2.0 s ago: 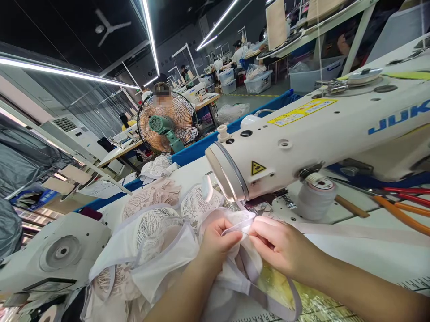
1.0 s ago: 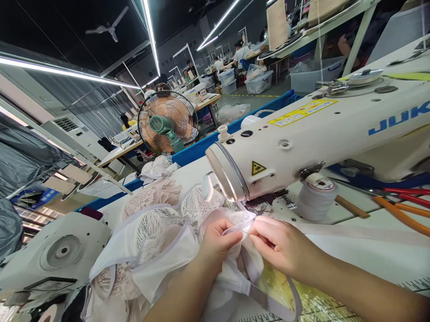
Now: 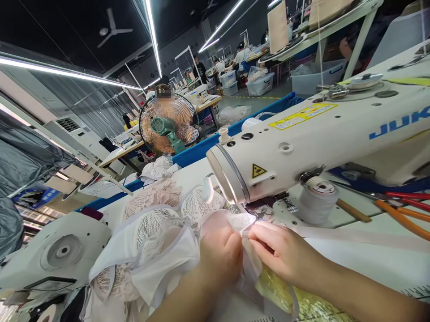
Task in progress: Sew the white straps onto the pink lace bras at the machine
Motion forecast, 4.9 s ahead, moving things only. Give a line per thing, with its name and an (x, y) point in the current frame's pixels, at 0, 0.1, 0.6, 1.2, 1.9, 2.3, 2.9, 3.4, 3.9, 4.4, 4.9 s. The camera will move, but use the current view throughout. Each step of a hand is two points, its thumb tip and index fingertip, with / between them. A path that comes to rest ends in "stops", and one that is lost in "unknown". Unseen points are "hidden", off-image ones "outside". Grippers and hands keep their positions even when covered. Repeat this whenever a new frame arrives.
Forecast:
pale pink lace bra with white straps: (243, 256) (244, 256) (244, 266) (246, 270) (242, 270) stops
left hand: (236, 240)/(239, 254) (236, 240)/(242, 250) (245, 247)/(248, 254) (238, 247)/(247, 243) (234, 239)/(241, 239) (235, 238)/(236, 238) (231, 230)/(232, 233) (239, 237)/(240, 241) (237, 235)/(239, 240) (236, 234)/(237, 241) (237, 236)/(237, 243)
right hand: (254, 237)/(261, 252) (252, 237)/(257, 252) (251, 238)/(248, 248) (250, 235)/(250, 247) (248, 239)/(250, 251) (248, 239)/(256, 254) (246, 239)/(255, 254) (248, 240)/(252, 252) stops

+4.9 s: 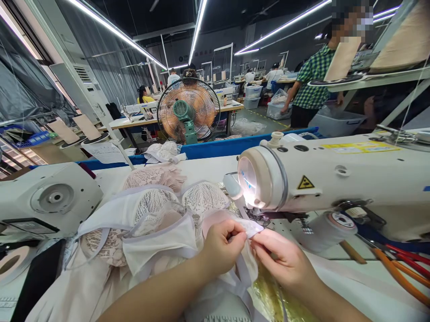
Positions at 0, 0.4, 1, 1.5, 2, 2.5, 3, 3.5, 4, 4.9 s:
pale pink lace bra with white straps: (243, 267) (244, 268) (243, 271) (243, 269) (245, 269) (246, 269) (247, 268) (246, 267) (246, 266) (255, 276)
left hand: (246, 236)/(244, 242) (246, 237)/(244, 243) (247, 242)/(245, 236) (249, 241)/(246, 237) (245, 241)/(252, 237) (246, 242)/(254, 243) (245, 240)/(250, 240) (243, 237)/(251, 234) (243, 238)/(250, 237) (260, 251)/(264, 256)
right hand: (255, 244)/(251, 253) (253, 243)/(255, 258) (253, 241)/(254, 255) (253, 242)/(255, 255) (254, 241)/(255, 254) (254, 240)/(257, 256) (255, 241)/(259, 258) (254, 241)/(257, 257) (255, 243)/(259, 256) (260, 244)/(258, 247)

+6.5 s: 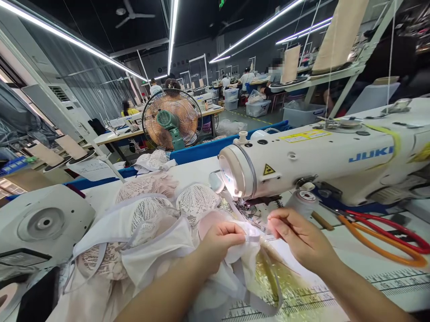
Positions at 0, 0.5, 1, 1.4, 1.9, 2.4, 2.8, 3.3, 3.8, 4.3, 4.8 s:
left hand: (249, 238)/(242, 242) (248, 237)/(240, 242) (247, 235)/(238, 241) (246, 232)/(235, 238) (247, 230)/(236, 238) (249, 237)/(242, 240) (249, 237)/(241, 241) (248, 237)/(242, 241) (248, 237)/(241, 240) (249, 241)/(243, 244) (249, 240)/(244, 243)
right hand: (271, 219)/(269, 227) (295, 223)/(289, 222) (303, 220)/(299, 217) (252, 221)/(247, 227) (246, 222)/(244, 227) (246, 220)/(251, 230) (247, 223)/(248, 229) (252, 226)/(248, 233) (247, 218)/(247, 223) (253, 230)/(254, 238) (256, 234)/(256, 242)

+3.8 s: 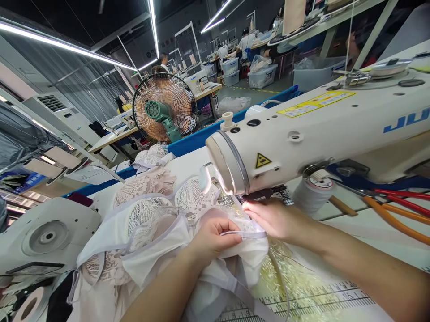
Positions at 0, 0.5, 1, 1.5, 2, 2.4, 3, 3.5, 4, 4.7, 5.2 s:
pale pink lace bra with white straps: (236, 258) (237, 260) (237, 262) (236, 265) (234, 268) (232, 266) (233, 268) (233, 268) (231, 263) (233, 264) (243, 256)
left hand: (246, 238)/(240, 240) (247, 242)/(242, 244) (247, 242)/(244, 243) (246, 243)/(246, 245) (245, 244)/(247, 244) (245, 246)/(246, 245) (245, 247)/(247, 247) (246, 247)/(247, 247) (243, 239)/(240, 242) (246, 243)/(243, 242) (237, 241)/(244, 247)
right hand: (246, 213)/(248, 218) (253, 229)/(254, 237) (256, 232)/(257, 242) (255, 236)/(256, 245) (250, 238)/(256, 244) (248, 236)/(254, 241) (250, 236)/(254, 243) (246, 238)/(253, 244) (246, 237)/(252, 242) (246, 238)/(254, 241) (250, 231)/(244, 223)

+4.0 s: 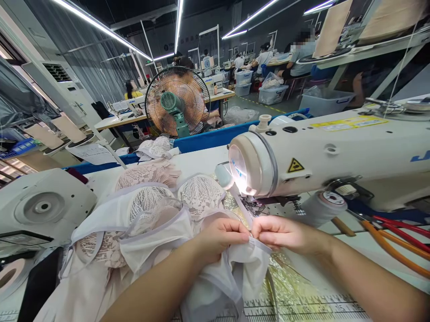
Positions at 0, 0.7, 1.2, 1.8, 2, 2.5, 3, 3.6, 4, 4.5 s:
pale pink lace bra with white straps: (237, 259) (240, 261) (250, 255) stops
left hand: (256, 238)/(248, 242) (257, 242)/(251, 242) (247, 240)/(253, 246) (244, 240)/(245, 253) (243, 241)/(244, 253) (244, 241)/(243, 253) (242, 239)/(242, 250) (245, 244)/(245, 251) stops
right hand: (257, 237)/(259, 243) (256, 238)/(262, 242) (258, 233)/(253, 225) (264, 228)/(261, 230) (263, 234)/(254, 226) (270, 243)/(265, 251) (267, 234)/(268, 243) (270, 244)/(262, 252) (260, 229)/(262, 239) (263, 227)/(266, 237)

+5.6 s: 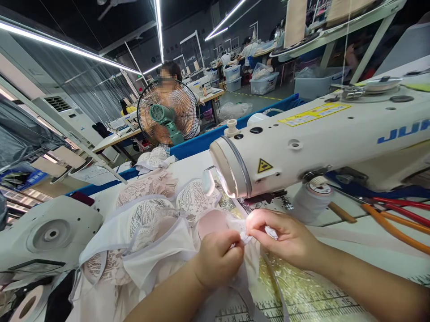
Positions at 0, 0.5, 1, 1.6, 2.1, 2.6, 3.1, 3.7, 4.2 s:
pale pink lace bra with white straps: (246, 259) (246, 259) (246, 259) (233, 263) stops
left hand: (236, 246)/(239, 256) (237, 247)/(239, 256) (240, 242)/(246, 245) (245, 239)/(241, 238) stops
right hand: (252, 228)/(258, 239) (251, 230)/(257, 239) (247, 227)/(247, 229) (244, 230)/(240, 233) (246, 232)/(246, 240) (244, 232)/(243, 239) (245, 231)/(245, 242) stops

